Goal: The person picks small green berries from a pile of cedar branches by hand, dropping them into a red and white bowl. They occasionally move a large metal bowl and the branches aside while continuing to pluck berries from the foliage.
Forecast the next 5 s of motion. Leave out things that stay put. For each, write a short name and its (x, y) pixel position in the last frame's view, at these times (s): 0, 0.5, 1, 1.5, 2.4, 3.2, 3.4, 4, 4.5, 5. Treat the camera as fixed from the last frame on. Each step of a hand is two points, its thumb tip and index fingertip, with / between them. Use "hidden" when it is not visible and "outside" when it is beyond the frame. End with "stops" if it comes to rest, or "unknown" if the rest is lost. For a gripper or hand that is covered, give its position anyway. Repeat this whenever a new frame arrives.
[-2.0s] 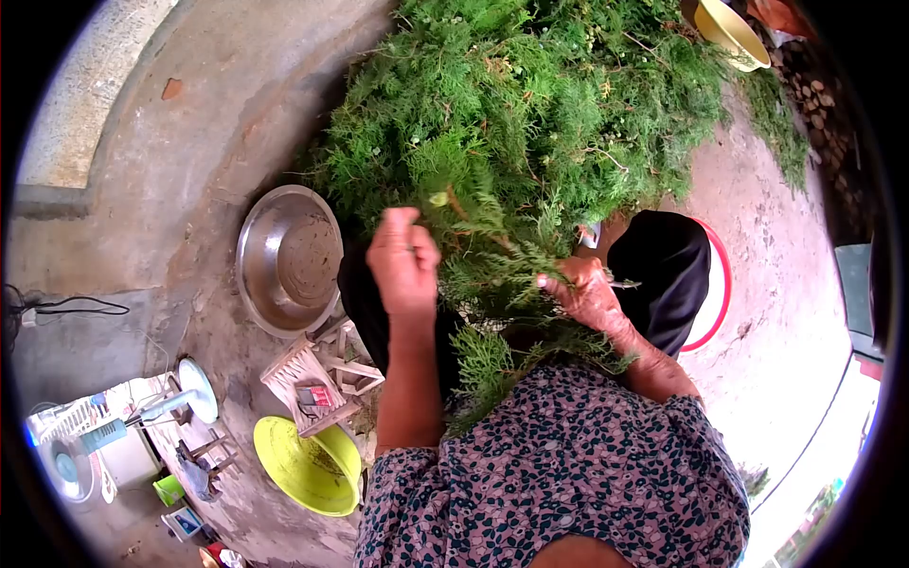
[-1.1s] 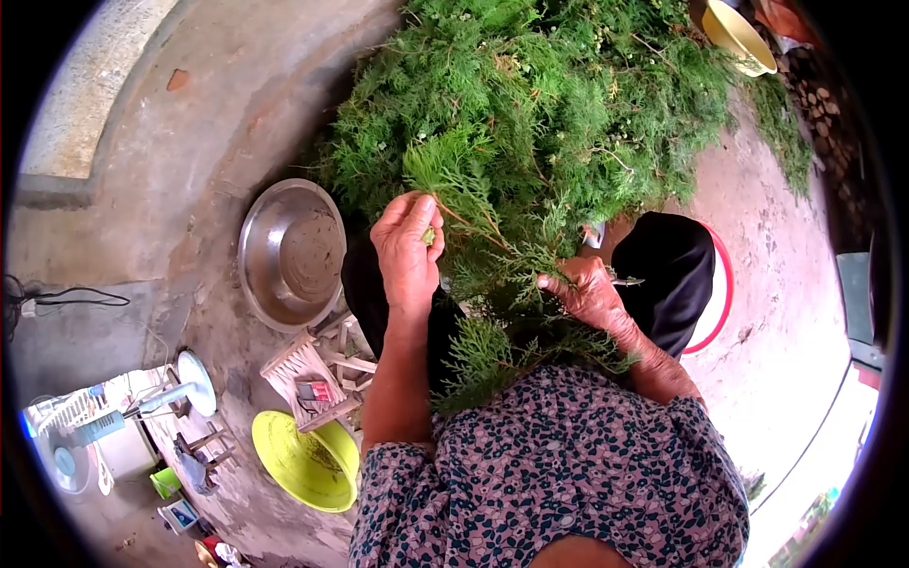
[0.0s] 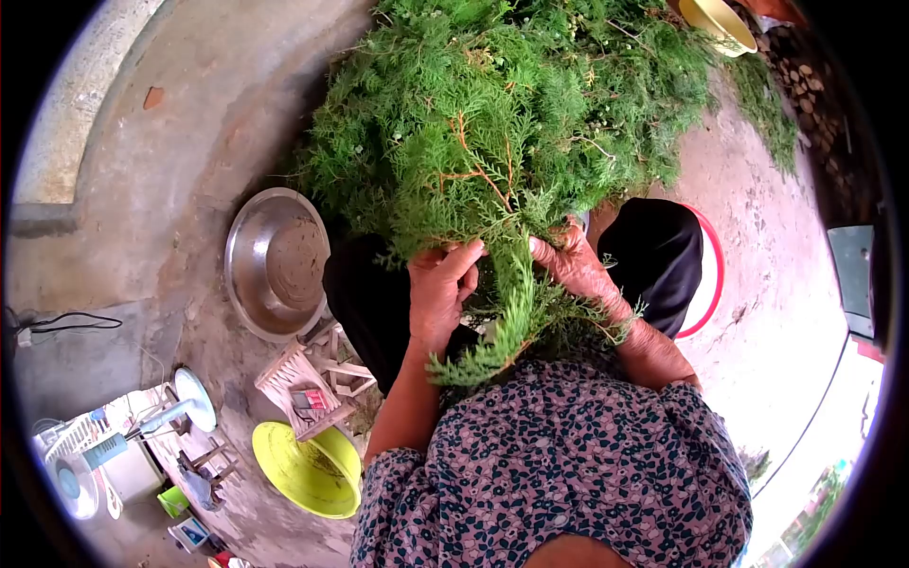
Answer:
green cedar branch: (503, 230) (513, 231) (559, 184) (567, 170) (533, 224) (512, 226) (522, 212) (551, 224) (554, 217) (550, 208)
handful of small green berries: hidden hidden (405, 266) hidden hidden hidden (376, 193) (400, 246) (427, 234) (457, 221)
left hand: (476, 243)/(473, 249) (427, 233)/(427, 207) (383, 233)/(406, 244) (469, 229)/(476, 232) (534, 190)/(527, 152) (398, 155)/(391, 165) (368, 164)/(388, 160) (399, 212)/(407, 200) (396, 185)/(395, 174) (495, 217)/(473, 189)
right hand: (524, 244)/(550, 265) (549, 234)/(568, 252) (625, 198)/(600, 176) (612, 194)/(585, 160) (542, 236)/(526, 223) (544, 248)/(542, 248) (551, 230)/(544, 231) (570, 190)/(546, 188) (582, 210)/(556, 207) (574, 210)/(548, 204)

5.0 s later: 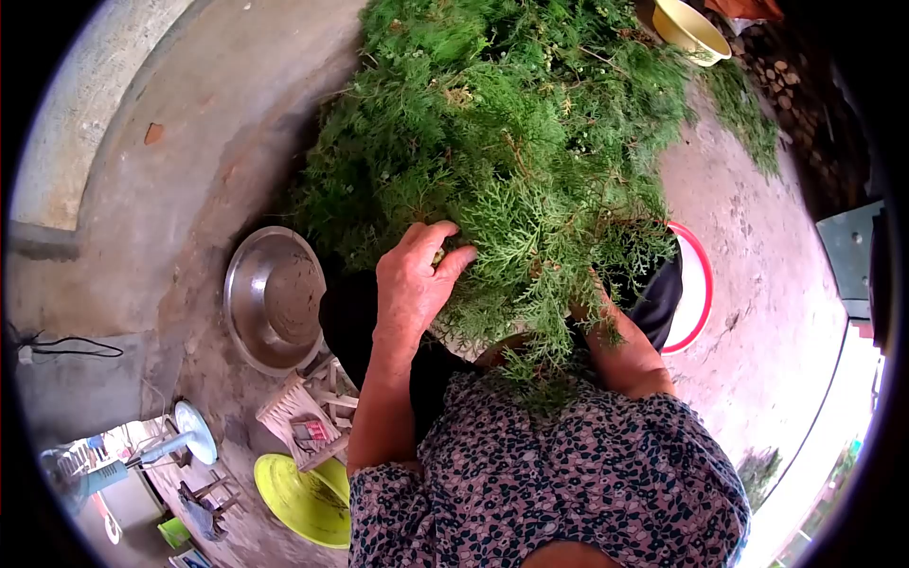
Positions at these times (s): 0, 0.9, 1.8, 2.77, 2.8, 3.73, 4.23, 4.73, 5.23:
green cedar branch: (528, 239) (518, 213) (503, 193) (518, 202) (518, 202) (462, 247) (449, 233) (438, 229) (461, 223)
left hand: (472, 253)/(451, 228) (469, 263)/(455, 246) (459, 297)/(468, 294) (479, 298)/(479, 298) (483, 297)/(482, 295) (459, 322)/(456, 301) (451, 297)/(452, 280) (452, 312)/(449, 276) (478, 299)/(466, 286)
right hand: (550, 240)/(526, 236) (536, 257)/(501, 237) (509, 237)/(495, 230) (560, 218)/(533, 222) (559, 220)/(533, 225) (491, 293)/(483, 268) (511, 272)/(503, 236) (488, 310)/(506, 224) (502, 321)/(491, 249)

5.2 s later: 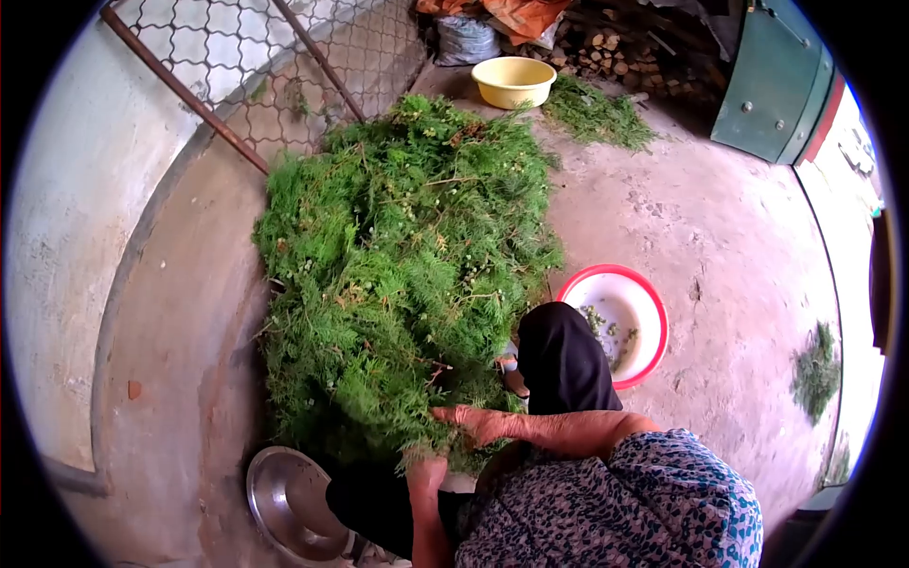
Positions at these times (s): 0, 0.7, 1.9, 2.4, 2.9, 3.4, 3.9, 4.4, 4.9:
green cedar branch: (395, 400) (408, 381) (419, 390) (419, 392) (417, 392) (421, 381) (408, 379) (392, 404) (398, 395)
handful of small green berries: hidden hidden hidden (361, 456) (384, 450) (406, 443) hidden hidden hidden
left hand: (440, 448)/(428, 442) (424, 423)/(418, 412) (427, 425)/(412, 416) (337, 437)/(350, 436) (440, 422)/(424, 415) (393, 428)/(403, 423) (426, 424)/(426, 426) (427, 437)/(423, 438) (426, 433)/(425, 432)
right hand: (463, 456)/(425, 410) (440, 414)/(436, 411) (473, 426)/(457, 413) (482, 411)/(444, 414) (471, 425)/(455, 421) (477, 412)/(451, 399) (429, 418)/(435, 386) (418, 438)/(413, 416) (434, 405)/(438, 402)

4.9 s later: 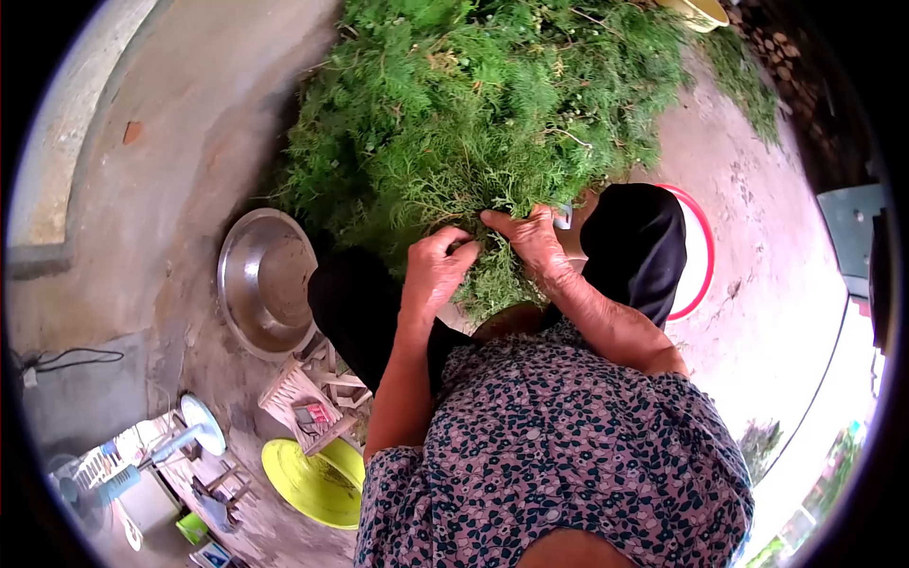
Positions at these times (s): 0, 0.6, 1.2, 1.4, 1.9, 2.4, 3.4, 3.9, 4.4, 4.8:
green cedar branch: (457, 185) (482, 201) (464, 184) (468, 178) (497, 146) (436, 182) (425, 176) (437, 180) (456, 185) (443, 195)
handful of small green berries: hidden (600, 203) (684, 261) hidden hidden hidden hidden hidden hidden hidden
left hand: (474, 244)/(470, 243) (603, 159)/(615, 176) (701, 226)/(687, 239) (702, 237)/(687, 239) (628, 302)/(634, 303) (493, 229)/(474, 196) (484, 226)/(478, 206) (463, 247)/(447, 224) (449, 228)/(437, 209) (433, 236)/(440, 225)
right hand: (494, 216)/(500, 214) (514, 202)/(512, 205) (482, 216)/(504, 215) (493, 210)/(515, 202) (549, 170)/(536, 173) (534, 182)/(506, 194) (485, 231)/(480, 158) (490, 207)/(487, 173) (504, 206)/(507, 191) (507, 219)/(516, 188)

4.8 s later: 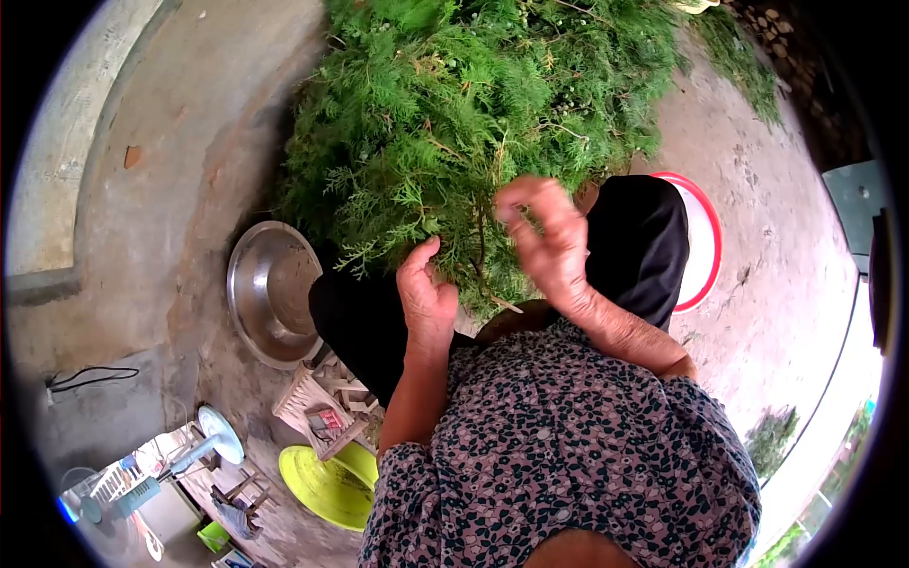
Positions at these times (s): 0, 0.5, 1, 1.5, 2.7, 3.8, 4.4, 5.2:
green cedar branch: (438, 202) (446, 198) (438, 204) (429, 209) (405, 215) (391, 228) (405, 221) (414, 207)
a few small green berries: hidden hidden (471, 241) (469, 230) (479, 237) (468, 239) (489, 210) hidden
left hand: (431, 242)/(437, 231) (419, 234)/(441, 225) (448, 237)/(446, 233) (438, 238)/(448, 232) (440, 243)/(437, 235) (436, 239)/(435, 234) (432, 238)/(437, 239) (354, 268)/(369, 251)
right hand: (500, 225)/(505, 194) (465, 258)/(449, 227) (472, 232)/(470, 220) (473, 239)/(478, 204) (481, 236)/(476, 220) (472, 235)/(463, 222) (492, 205)/(483, 197) (682, 246)/(684, 236)

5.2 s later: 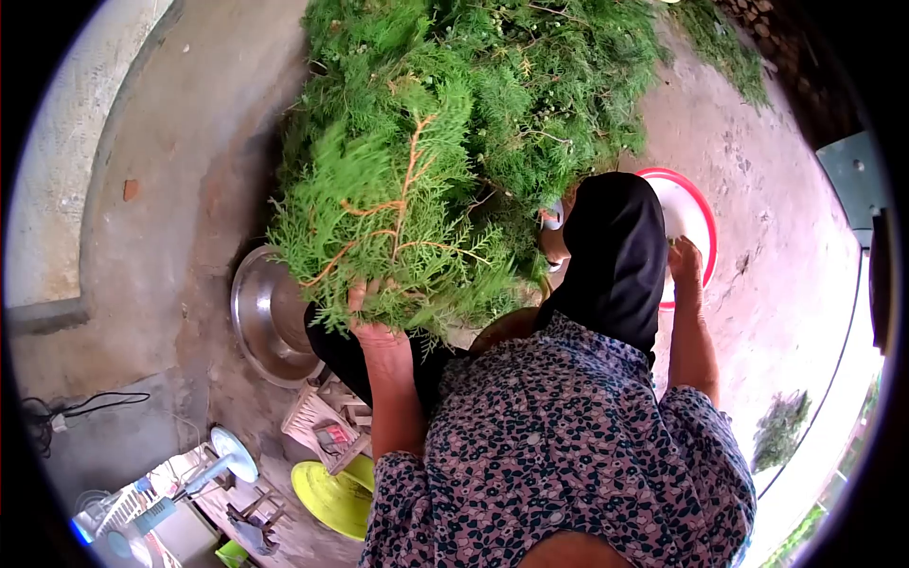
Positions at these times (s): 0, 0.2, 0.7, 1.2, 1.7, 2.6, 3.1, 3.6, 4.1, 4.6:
green cedar branch: (395, 227) (403, 224) (419, 204) (480, 183) (462, 172) (537, 147) (794, 207) hidden hidden hidden
left hand: (343, 289)/(355, 271) (334, 278)/(352, 259) (403, 275)/(408, 253) (549, 261)/(508, 185) (427, 227)/(425, 209) (475, 229)/(477, 229) (496, 268)/(495, 254) (481, 332)/(482, 309) (361, 404)/(374, 400) (332, 356)/(347, 350)
right hand: (675, 240)/(677, 230) (701, 224)/(702, 216) (456, 352)/(470, 233) (516, 271)/(510, 215) (535, 235)/(517, 243) (556, 197)/(550, 210) (808, 278)/(798, 258) (716, 225)/(718, 210) (501, 315)/(499, 306) (504, 311)/(520, 309)

